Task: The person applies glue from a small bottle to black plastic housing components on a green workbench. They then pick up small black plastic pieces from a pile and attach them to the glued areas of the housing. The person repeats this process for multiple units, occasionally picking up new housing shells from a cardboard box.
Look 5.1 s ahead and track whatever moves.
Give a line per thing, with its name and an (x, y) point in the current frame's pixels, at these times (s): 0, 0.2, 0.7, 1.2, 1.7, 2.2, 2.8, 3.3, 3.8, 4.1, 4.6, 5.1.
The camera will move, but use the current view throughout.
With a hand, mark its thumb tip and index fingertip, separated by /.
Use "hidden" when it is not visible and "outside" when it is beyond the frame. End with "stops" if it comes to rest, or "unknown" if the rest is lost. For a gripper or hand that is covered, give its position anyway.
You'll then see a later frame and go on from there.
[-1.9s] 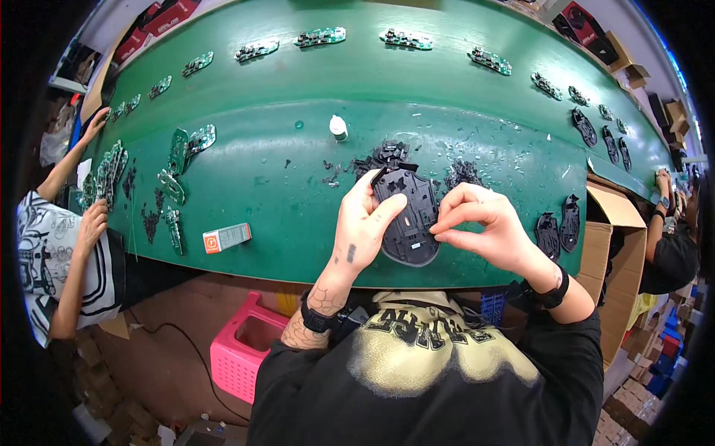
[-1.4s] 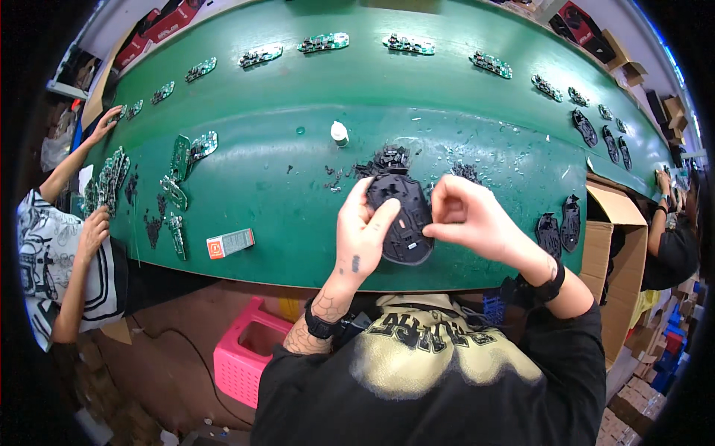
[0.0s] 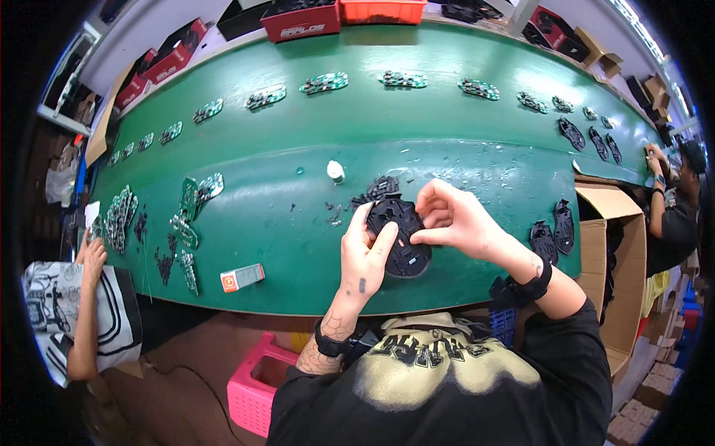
black plastic mouse shell: (400, 236) (417, 231) (527, 123) (539, 129) (552, 132) stops
black plastic mouse shell: (543, 242) (543, 242) (543, 242) (544, 252) (480, 234) (349, 254) (380, 245) (386, 243) (387, 245) (375, 254) (344, 251) (370, 247)
left hand: (393, 224)/(386, 203) (415, 216)/(411, 193) (442, 240)/(447, 223) (524, 253)/(525, 225) (474, 237)/(476, 216) (335, 241)/(330, 225) (370, 230)/(366, 211) (379, 230)/(374, 209) (381, 233)/(374, 215) (365, 238)/(362, 221) (330, 240)/(322, 220) (352, 241)/(333, 215)
right hand: (416, 236)/(416, 210) (433, 230)/(433, 219) (535, 117)/(533, 107) (538, 114)/(539, 105) (511, 205)/(511, 197) (481, 217)/(483, 213) (427, 260)/(424, 253) (413, 265)/(411, 256) (410, 266)/(414, 257) (397, 261)/(402, 253) (394, 219)/(395, 212) (416, 201)/(414, 192)

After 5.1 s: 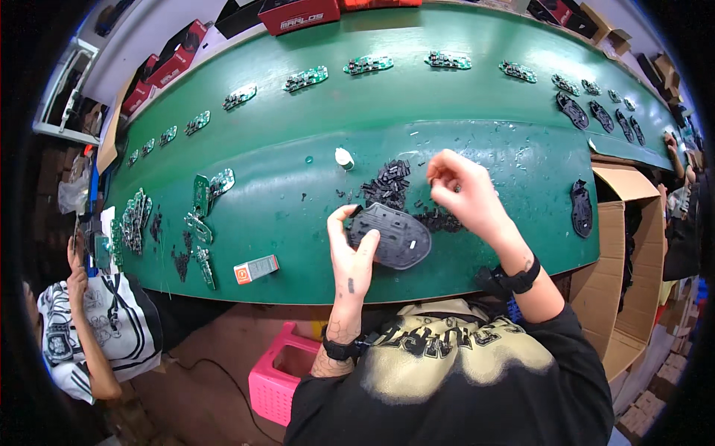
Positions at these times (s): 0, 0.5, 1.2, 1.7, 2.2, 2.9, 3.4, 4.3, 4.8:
black plastic mouse shell: (391, 236) (444, 212) (507, 99) (557, 106) stops
black plastic mouse shell: (581, 209) (581, 209) (581, 209) (583, 212) (536, 193) (403, 254) (402, 255) (421, 249) (424, 247)
left hand: (372, 231)/(350, 204) (442, 215)/(431, 181) (493, 226)/(496, 197) (577, 211)/(580, 186) (548, 179)/(542, 158) (394, 235)/(385, 218) (392, 236)/(383, 219) (412, 234)/(404, 205) (415, 234)/(405, 206)
right hand: (437, 186)/(436, 177) (463, 205)/(467, 202) (517, 93)/(528, 89) (637, 180)/(632, 171) (591, 225)/(587, 220) (504, 207)/(508, 203) (506, 221)/(501, 210) (449, 269)/(445, 259) (450, 263)/(451, 256)

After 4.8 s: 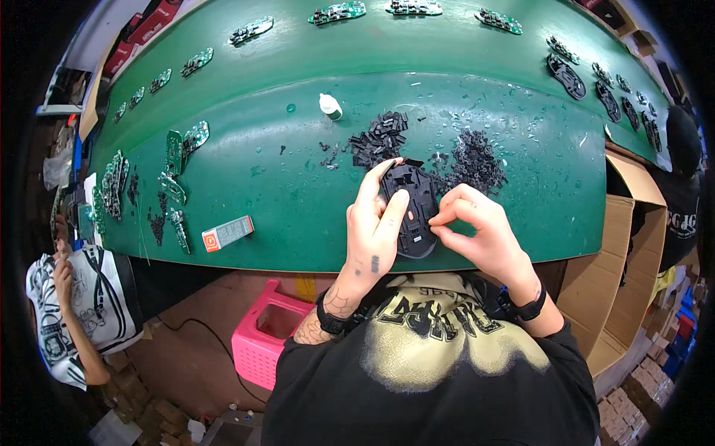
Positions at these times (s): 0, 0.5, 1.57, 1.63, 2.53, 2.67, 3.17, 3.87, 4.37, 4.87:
black plastic mouse shell: (412, 209) (381, 204) (481, 107) (490, 87) (503, 70) (504, 70) (501, 69) (506, 56) stops
left hand: (402, 193)/(393, 161) (367, 190)/(356, 162) (395, 180)/(359, 134) (378, 182)/(343, 141) (346, 189)/(326, 163) (347, 188)/(327, 162) (345, 188)/(328, 161) (344, 181)/(327, 152) stops
right hand: (439, 230)/(441, 222) (432, 171)/(433, 161) (490, 95)/(477, 86) (503, 78)/(491, 69) (527, 60)/(526, 58) (525, 67)/(525, 63) (521, 60)/(520, 58) (542, 65)/(537, 55) (543, 151)/(554, 123) (547, 111)/(550, 109)

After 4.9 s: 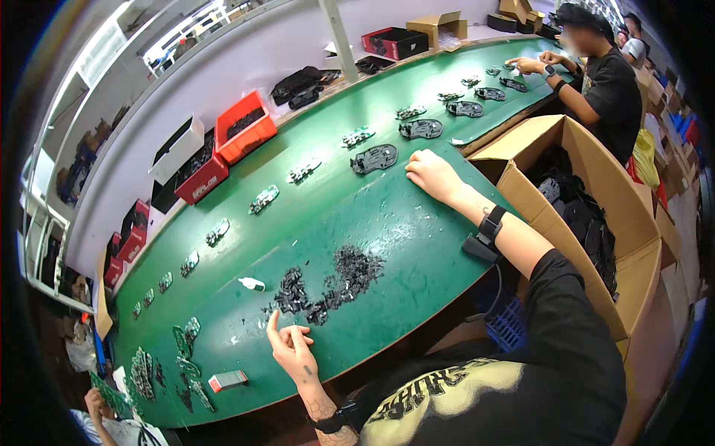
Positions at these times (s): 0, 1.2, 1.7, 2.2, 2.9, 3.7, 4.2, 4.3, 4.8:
left hand: (293, 326)/(277, 311) (292, 329)/(274, 312) (298, 334)/(283, 317) (361, 335)/(362, 325) (359, 336)/(361, 326) (357, 338)/(359, 328) (359, 336)/(362, 327) (361, 335)/(364, 325) (433, 318)/(418, 275)
right hand: (410, 177)/(412, 173) (420, 201)/(441, 163) (515, 220)/(522, 177) (566, 181)/(574, 179) (552, 191)/(572, 183) (558, 193)/(554, 164) (575, 194)/(577, 173) (578, 191)/(579, 171) (619, 200)/(627, 169)

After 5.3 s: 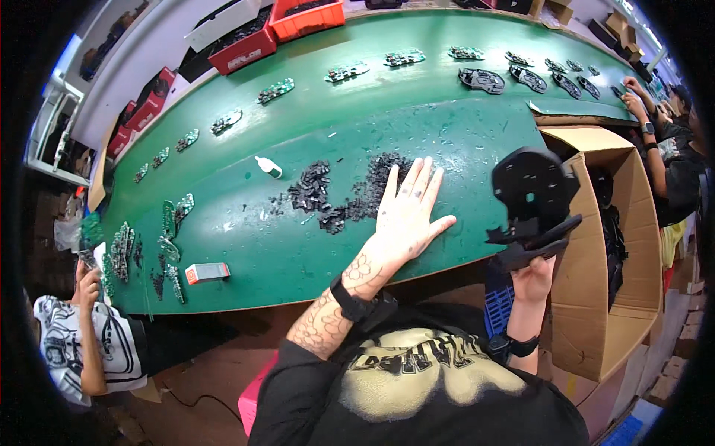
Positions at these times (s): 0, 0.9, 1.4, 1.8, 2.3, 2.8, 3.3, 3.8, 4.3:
black plastic mouse shell: (533, 187) (474, 201) (380, 217) (299, 276) (293, 275) stops
black plastic mouse shell: hidden hidden hidden (487, 160) (511, 146) (422, 243) (363, 263) (340, 232) (342, 266)
black plastic mouse shell: hidden hidden hidden (495, 215) (489, 196) (481, 201) (478, 186) (480, 184) (421, 237)
left hand: (452, 218)/(437, 168) (400, 184)/(404, 137) (373, 236)/(369, 211) (296, 299)/(310, 279) (367, 282)/(390, 263) (389, 288)/(413, 269) (368, 293)/(370, 282) (352, 258)/(352, 235) (350, 292)/(354, 275)
right hand: (531, 261)/(542, 218) (506, 262)/(496, 223) (474, 246)/(439, 232) (498, 213)/(504, 197) (532, 171)/(532, 164) (430, 292)/(428, 279) (486, 212)/(489, 187) (496, 181)/(496, 166) (438, 225)/(441, 207)

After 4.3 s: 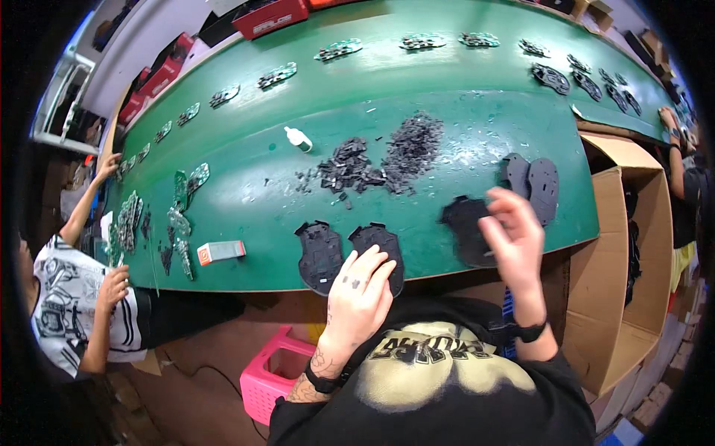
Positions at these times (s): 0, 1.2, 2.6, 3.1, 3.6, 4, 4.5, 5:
black plastic mouse shell: (378, 254) (380, 270) stops
black plastic mouse shell: (469, 231) (420, 231) (438, 250) stops
black plastic mouse shell: (515, 175) (517, 179) (541, 205) stops
small white glue bottle: (299, 139) (299, 139) hidden (557, 255) (588, 232) (578, 234) (562, 263) (538, 272)
left hand: (382, 283)/(390, 265) (449, 282)/(468, 259) (314, 144)/(306, 140) (533, 281)/(548, 246) (548, 293)/(552, 260) (541, 292)/(545, 259) (517, 307)/(531, 288) (488, 309)/(503, 288)
right hand: (485, 220)/(491, 200) (506, 201)/(511, 167) (543, 243)/(538, 230) (568, 244)/(546, 238) (578, 220)/(583, 225) (567, 220)/(572, 225) (551, 252)/(559, 252) (519, 262)/(533, 261)

